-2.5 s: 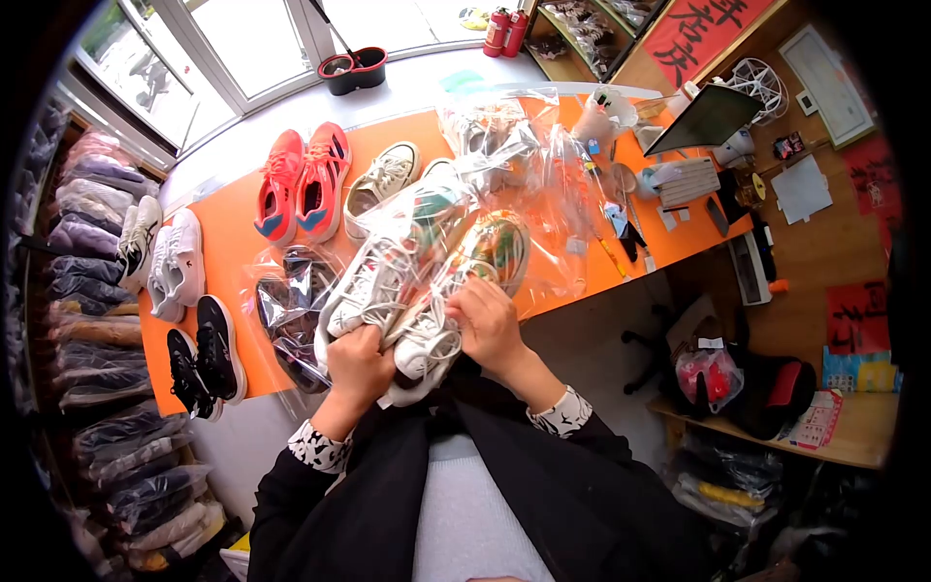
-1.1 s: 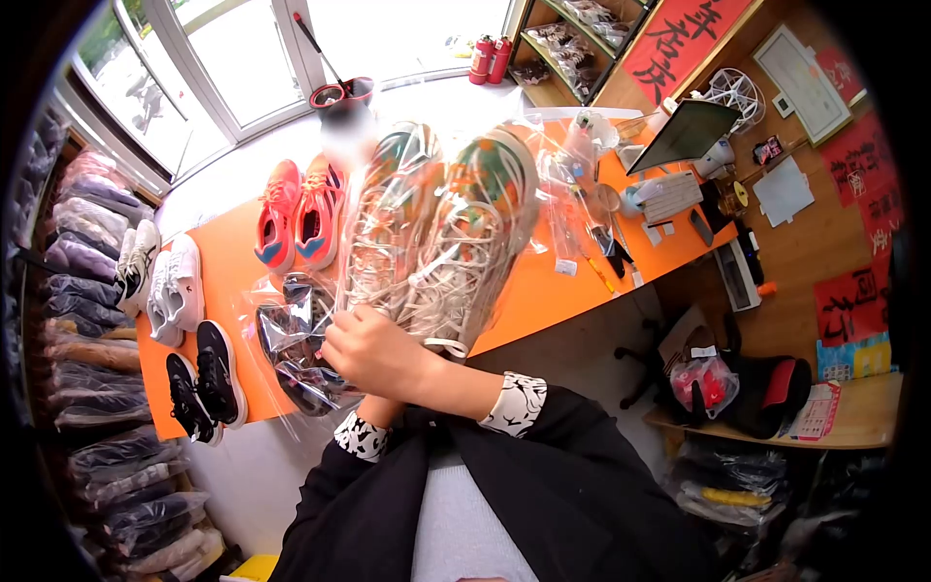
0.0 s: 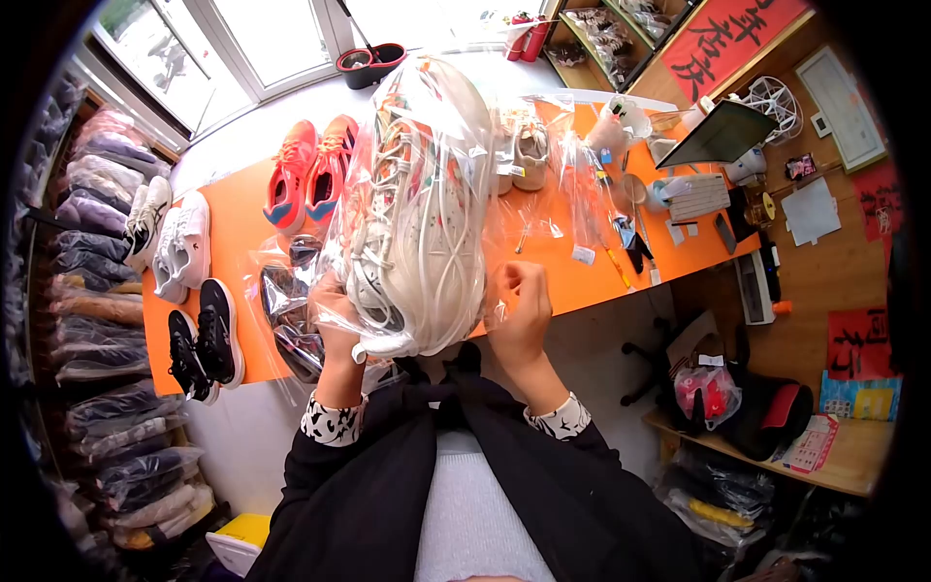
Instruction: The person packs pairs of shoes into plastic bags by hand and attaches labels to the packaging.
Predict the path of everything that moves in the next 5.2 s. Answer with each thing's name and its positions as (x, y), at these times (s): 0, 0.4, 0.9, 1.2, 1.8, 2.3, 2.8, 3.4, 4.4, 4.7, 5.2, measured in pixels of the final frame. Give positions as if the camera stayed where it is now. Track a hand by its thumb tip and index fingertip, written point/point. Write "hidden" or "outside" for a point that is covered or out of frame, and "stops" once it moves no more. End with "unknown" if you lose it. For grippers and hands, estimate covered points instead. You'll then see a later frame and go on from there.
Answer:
pair of white sneakers with green and orange toes: (419, 211) (399, 210) (386, 207) (381, 204) (446, 211) (529, 241) (520, 249) (512, 271) (506, 266) stops
clear plastic bag: (415, 204) (411, 207) (394, 190) (389, 187) (447, 211) (536, 242) (523, 253) (514, 272) (507, 266) stops
left hand: (369, 273)/(370, 260) (351, 260)/(356, 242) (346, 244)/(350, 218) (331, 250)/(340, 232) (406, 264)/(408, 267) (497, 276)/(491, 272) (514, 275)/(500, 277) (503, 318)/(492, 305) (494, 309)/(492, 308) (489, 305)/(488, 304) (486, 309)/(485, 306)
right hand: (493, 278)/(505, 274) (509, 296)/(513, 304) (472, 289)/(511, 266) (495, 283)/(508, 282) (501, 348)/(512, 360) (533, 362)/(554, 359) (540, 367)/(541, 371) (507, 346)/(538, 305) (516, 316)/(530, 287) (522, 314)/(538, 288) (521, 310)/(537, 284)

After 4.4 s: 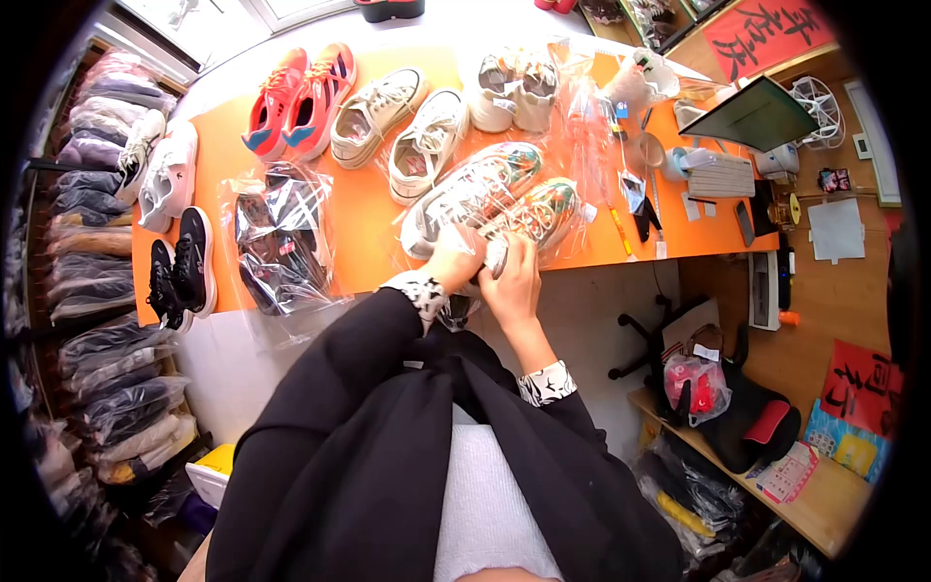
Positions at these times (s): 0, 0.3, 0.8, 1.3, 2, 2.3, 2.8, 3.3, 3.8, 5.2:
pair of white sneakers with green and orange toes: (490, 208) (487, 208) (488, 206) (488, 206) (487, 208) (486, 209) (472, 222) (506, 231) (518, 192) (518, 192)
clear plastic bag: (492, 208) (490, 208) (490, 207) (489, 206) (490, 208) (489, 209) (473, 222) (507, 223) (518, 193) (518, 193)
white sticker label: hidden hidden hidden hidden hidden hidden (362, 267) (321, 238) (394, 237) (496, 301)
light blue label backing paper: hidden hidden hidden hidden hidden hidden (362, 267) (321, 238) (394, 237) hidden
left hand: (470, 254)/(468, 252) (466, 249)/(466, 248) (463, 253)/(462, 250) (476, 277)/(472, 272) (480, 267)/(488, 261) (491, 267)/(494, 259) (361, 269)/(357, 272) (320, 238)/(325, 252) (391, 239)/(397, 243) (503, 260)/(505, 273)
right hand: (489, 265)/(508, 234) (497, 263)/(519, 236) (497, 259)/(518, 232) (499, 259)/(516, 235) (500, 260)/(516, 239) (501, 259)/(515, 235) (526, 170)/(516, 196) (621, 159)/(594, 159) (596, 151)/(578, 154) (518, 289)/(531, 270)

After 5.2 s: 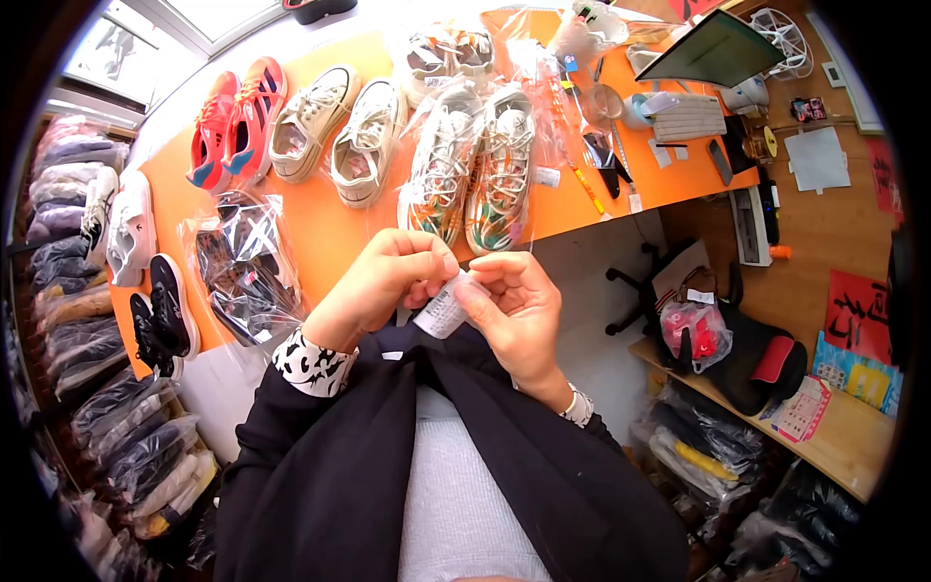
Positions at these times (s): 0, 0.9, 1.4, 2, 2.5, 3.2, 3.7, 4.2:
white sticker label: (445, 307) (432, 310) (455, 298) (517, 256) (513, 247) hidden hidden hidden
light blue label backing paper: hidden (429, 311) (451, 295) (419, 267) (400, 272) (292, 375) hidden hidden
left hand: (446, 261)/(452, 274) (446, 274)/(451, 288) (443, 266)/(444, 277) (403, 256)/(404, 265) (383, 263)/(385, 275) (286, 381)/(281, 368) (240, 361)/(241, 362) (230, 373)/(230, 368)
right hand: (466, 290)/(476, 267) (446, 298)/(465, 288) (461, 316)/(482, 315) (519, 254)/(533, 250) (512, 246)/(537, 242) (376, 296)/(379, 291) (249, 314)/(248, 311) (226, 338)/(224, 330)

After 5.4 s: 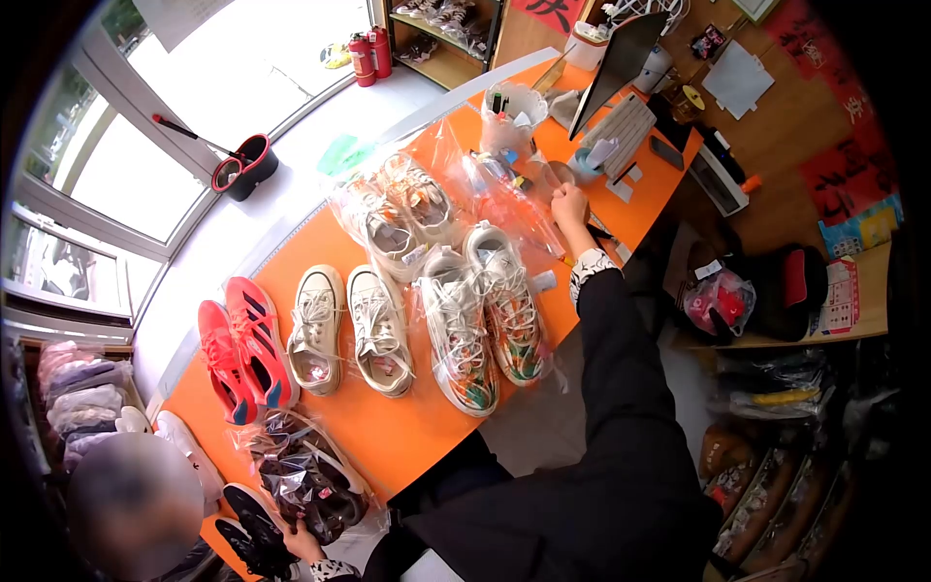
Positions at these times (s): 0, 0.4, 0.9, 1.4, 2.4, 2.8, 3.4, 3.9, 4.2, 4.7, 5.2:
clear plastic bag with orange print: (495, 189) (402, 247) (242, 443) (249, 457) (238, 504) (218, 494) (230, 499) (225, 501) (224, 504) stops
left hand: (299, 522)/(295, 525) (289, 483)/(276, 468) (226, 549)/(221, 514) (249, 513)/(254, 496) (278, 528)/(265, 515) (258, 493)/(216, 478) outside/(266, 581) (272, 573)/(269, 572) (275, 566)/(266, 567) (265, 577)/(261, 578) (260, 575)/(266, 578)
right hand: (557, 188)/(565, 189) (552, 153)/(529, 188) (298, 378)/(301, 393) (264, 507)/(250, 484) (258, 551)/(250, 552) (271, 579)/(261, 581) (260, 518)/(252, 516) (260, 519)/(253, 516) (257, 521)/(251, 519) (256, 521)/(250, 519) (248, 523)/(241, 524)

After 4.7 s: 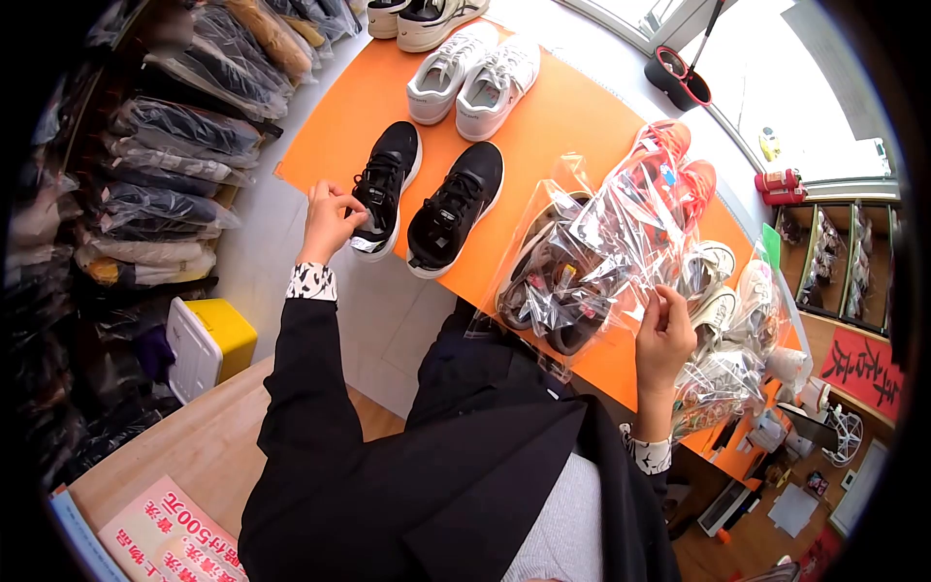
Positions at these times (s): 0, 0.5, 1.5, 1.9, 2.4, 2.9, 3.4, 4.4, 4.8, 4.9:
clear plastic bag with orange print: (637, 221) (641, 228) (651, 234) (672, 249) (671, 283) (669, 272) (650, 247) (658, 279) (679, 293) (679, 286)
pair of black sneakers with white soles: (423, 199) (423, 199) (433, 219) (525, 312) (542, 295) (543, 302) (544, 302) (562, 291) (594, 299) (596, 297)
white sticker label: (361, 221) hidden hidden (384, 276) (414, 305) (428, 303) hidden hidden (480, 326) (485, 326)
left hand: (357, 218)/(353, 212) (366, 212)/(356, 220) (390, 239)/(397, 223) (467, 311)/(475, 301) (497, 315)/(500, 306) (495, 310)/(494, 303) (503, 310)/(512, 295) (519, 302)/(530, 287) (551, 335)/(556, 330) (559, 336)/(563, 333)
right hand: (655, 295)/(660, 289) (665, 293)/(668, 287) (657, 294)/(664, 286) (659, 299)/(664, 297) (618, 332)/(621, 331) (604, 329)/(611, 318) (621, 327)/(631, 328) (578, 373)/(581, 377) (627, 353)/(655, 332) (627, 348)/(649, 328)

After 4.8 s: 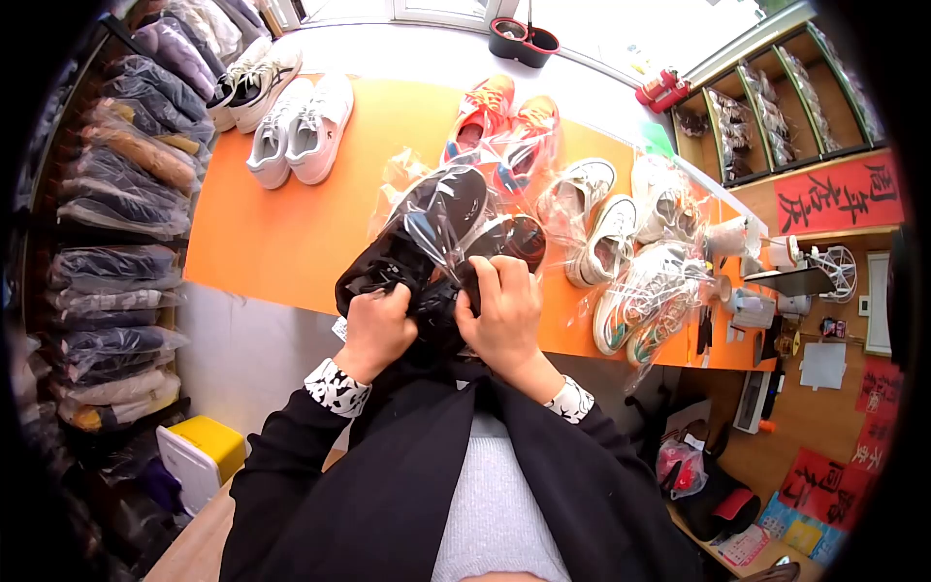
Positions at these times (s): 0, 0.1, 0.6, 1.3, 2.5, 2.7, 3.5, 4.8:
clear plastic bag with orange print: (487, 211) (484, 205) (470, 187) (465, 185) (432, 154) (431, 144) (405, 170) (446, 159)
pair of black sneakers with white soles: (429, 262) (427, 259) (431, 251) (470, 210) (408, 205) (397, 209) (388, 216) (428, 197)
left hand: (400, 310)/(399, 304) (404, 308)/(403, 303) (413, 315)/(413, 312) (428, 276)/(427, 271) (362, 243)/(367, 226) (370, 237)/(374, 218) (371, 265)/(374, 244) (395, 244)/(392, 229)
right hand: (470, 293)/(476, 259) (468, 289)/(469, 258) (447, 254)/(447, 249) (387, 314)/(389, 304) (478, 312)/(504, 286) (471, 292)/(509, 243) (476, 277)/(487, 268) (457, 313)/(477, 261)

